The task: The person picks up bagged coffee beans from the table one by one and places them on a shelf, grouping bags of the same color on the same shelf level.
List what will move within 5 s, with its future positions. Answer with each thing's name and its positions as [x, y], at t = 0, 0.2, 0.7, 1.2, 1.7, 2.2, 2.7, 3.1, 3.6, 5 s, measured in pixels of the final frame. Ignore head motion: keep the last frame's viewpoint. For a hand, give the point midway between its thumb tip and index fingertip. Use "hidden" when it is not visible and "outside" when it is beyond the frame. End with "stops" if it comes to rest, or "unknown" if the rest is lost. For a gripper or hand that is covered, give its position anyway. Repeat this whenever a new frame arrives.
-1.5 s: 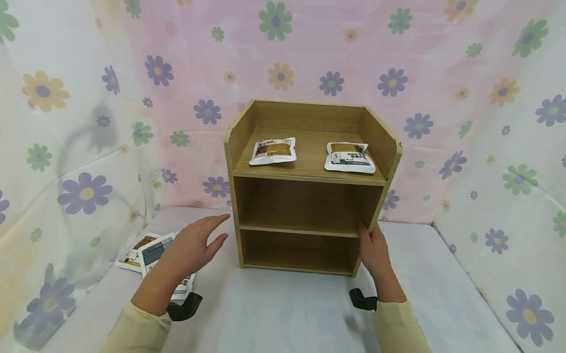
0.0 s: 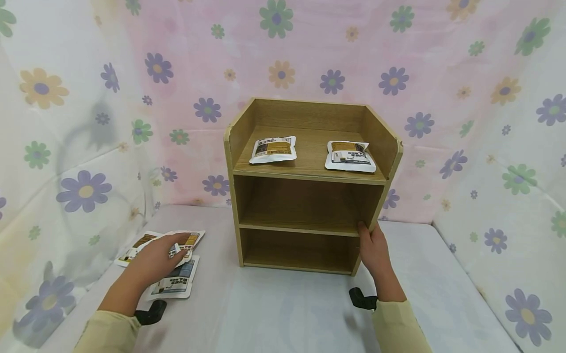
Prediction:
blue and white coffee bag: [164, 251] [164, 251] [162, 252] [162, 252] [161, 252] [158, 248] [157, 247] [150, 246] [158, 241] [182, 238]
left hand: [184, 245] [181, 248] [173, 256] [170, 259] [168, 259] [167, 258] [160, 254] [155, 248] [153, 240] [174, 233]

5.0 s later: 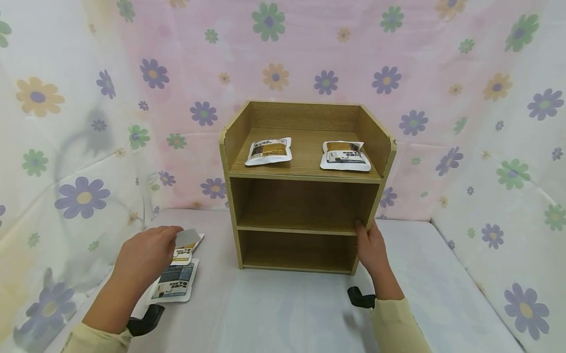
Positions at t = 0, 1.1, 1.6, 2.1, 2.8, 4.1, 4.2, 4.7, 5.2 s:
blue and white coffee bag: [180, 240] [204, 241] [221, 236] [237, 229] [255, 219] [268, 214] [269, 213] [268, 210] [266, 207]
left hand: [172, 236] [196, 235] [210, 232] [225, 223] [244, 215] [260, 220] stops

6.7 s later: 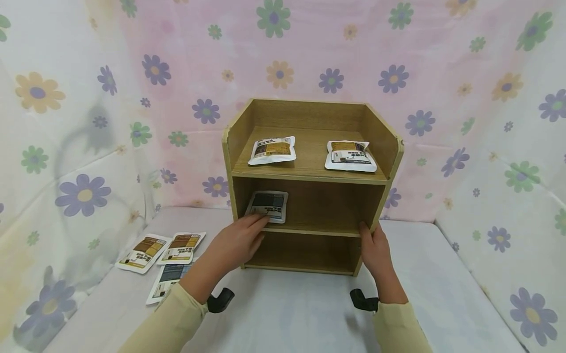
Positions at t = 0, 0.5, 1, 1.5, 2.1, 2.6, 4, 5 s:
left hand: [261, 230] [253, 234] [248, 238] [236, 244] [225, 248] [217, 255] [193, 272] [184, 287]

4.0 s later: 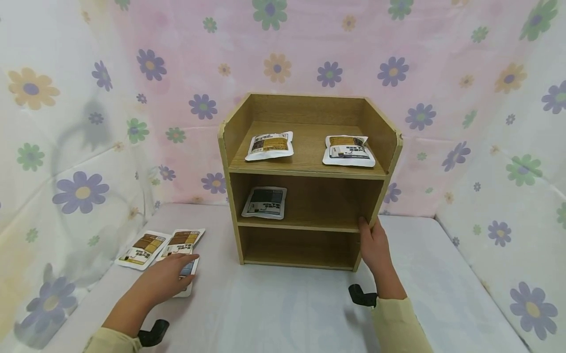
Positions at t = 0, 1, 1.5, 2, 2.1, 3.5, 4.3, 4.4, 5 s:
blue and white coffee bag: [175, 276] [176, 276] [177, 275] [177, 273] [177, 272] [182, 272] [192, 272] [193, 272] [200, 268]
left hand: [192, 269] [183, 283] [181, 285] [179, 286] [179, 283] [183, 273] [189, 270] [191, 269] [199, 266]

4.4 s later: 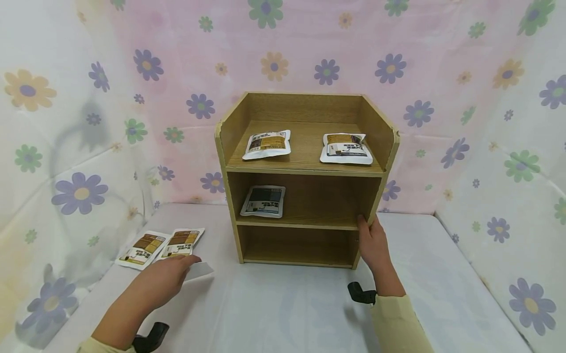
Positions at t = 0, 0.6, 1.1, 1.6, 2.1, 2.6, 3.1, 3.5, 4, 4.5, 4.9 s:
blue and white coffee bag: [191, 272] [198, 267] [206, 266] [216, 262] [230, 259] [241, 258] [255, 253] [267, 251] [278, 247] [287, 240] [293, 233]
left hand: [190, 268] [198, 265] [203, 265] [214, 261] [228, 258] [238, 256] [250, 252] [261, 250] [272, 246] [279, 238] [285, 232]

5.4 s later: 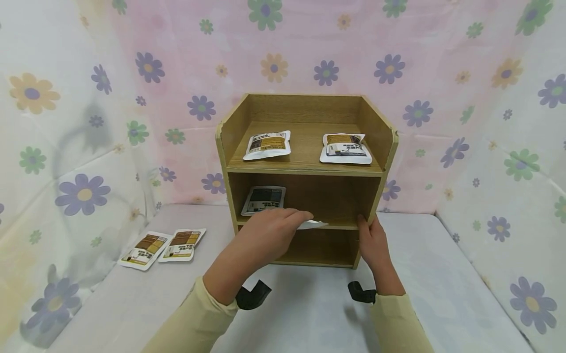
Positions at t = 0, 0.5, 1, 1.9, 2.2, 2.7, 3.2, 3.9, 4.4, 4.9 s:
blue and white coffee bag: [305, 225] [312, 219] [321, 221] [327, 214] [329, 211] [331, 206] [332, 202] stops
left hand: [297, 223] [305, 218] [316, 223] [326, 226] [327, 224] [330, 220] [332, 215] [332, 213] [330, 214] [321, 219]

